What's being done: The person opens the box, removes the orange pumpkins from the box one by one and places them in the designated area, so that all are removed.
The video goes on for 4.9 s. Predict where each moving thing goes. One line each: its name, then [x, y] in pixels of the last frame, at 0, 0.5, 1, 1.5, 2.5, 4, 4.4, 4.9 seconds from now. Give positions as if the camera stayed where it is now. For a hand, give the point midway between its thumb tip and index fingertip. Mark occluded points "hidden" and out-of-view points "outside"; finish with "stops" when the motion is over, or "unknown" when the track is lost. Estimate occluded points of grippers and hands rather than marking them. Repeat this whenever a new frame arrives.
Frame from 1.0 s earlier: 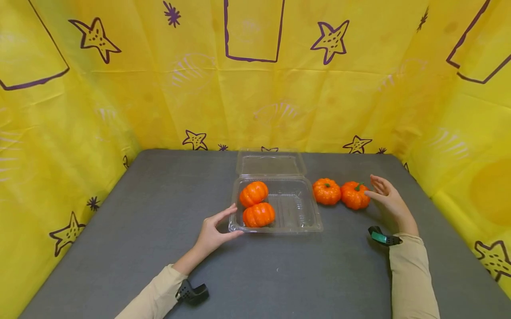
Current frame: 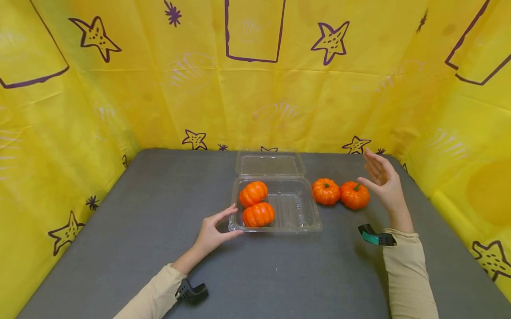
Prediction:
right hand: [362, 168] [361, 169] [357, 171] [340, 181] [280, 193] [259, 217] stops

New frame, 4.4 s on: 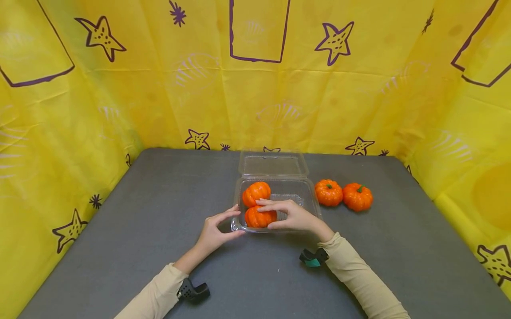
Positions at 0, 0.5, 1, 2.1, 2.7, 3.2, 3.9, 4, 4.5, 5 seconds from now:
small orange pumpkin: [260, 216] [261, 215] [261, 215] [266, 212] [270, 209] [272, 208] [278, 204] [280, 203] [289, 199] [300, 200]
right hand: [260, 222] [262, 218] [262, 220] [270, 212] [274, 210] [276, 204] [281, 197] [283, 196] [294, 194] [305, 194]

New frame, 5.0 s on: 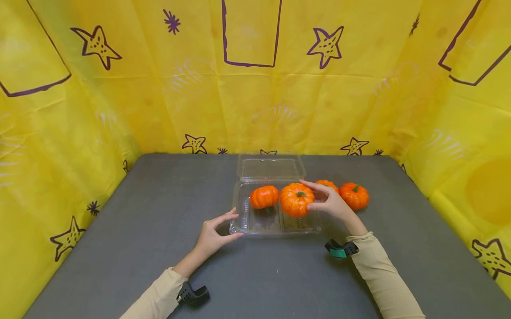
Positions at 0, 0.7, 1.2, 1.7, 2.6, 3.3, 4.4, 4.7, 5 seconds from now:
small orange pumpkin: [296, 200] [319, 208] [330, 211] [334, 215] [328, 218] [335, 214] stops
right hand: [301, 195] [327, 205] [339, 209] [342, 214] [339, 217] [339, 213] [312, 184] [300, 172] [285, 167]

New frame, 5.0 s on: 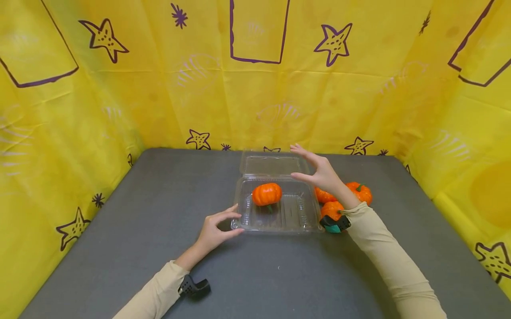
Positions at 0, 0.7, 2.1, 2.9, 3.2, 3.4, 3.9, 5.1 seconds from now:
small orange pumpkin: [267, 194] [267, 194] [265, 192] [264, 193] [264, 188] [264, 186] [271, 180] [309, 194]
right hand: [289, 164] [268, 173] [263, 194] [264, 190] [266, 184] [267, 182] [275, 172] [321, 197]

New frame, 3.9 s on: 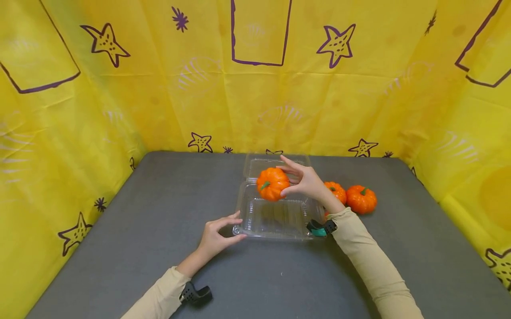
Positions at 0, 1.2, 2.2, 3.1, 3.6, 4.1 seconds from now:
small orange pumpkin: [273, 184] [312, 199] [347, 218] [381, 219] [379, 223] [375, 225]
right hand: [278, 176] [324, 202] [361, 214] [397, 219] [392, 225] [388, 227]

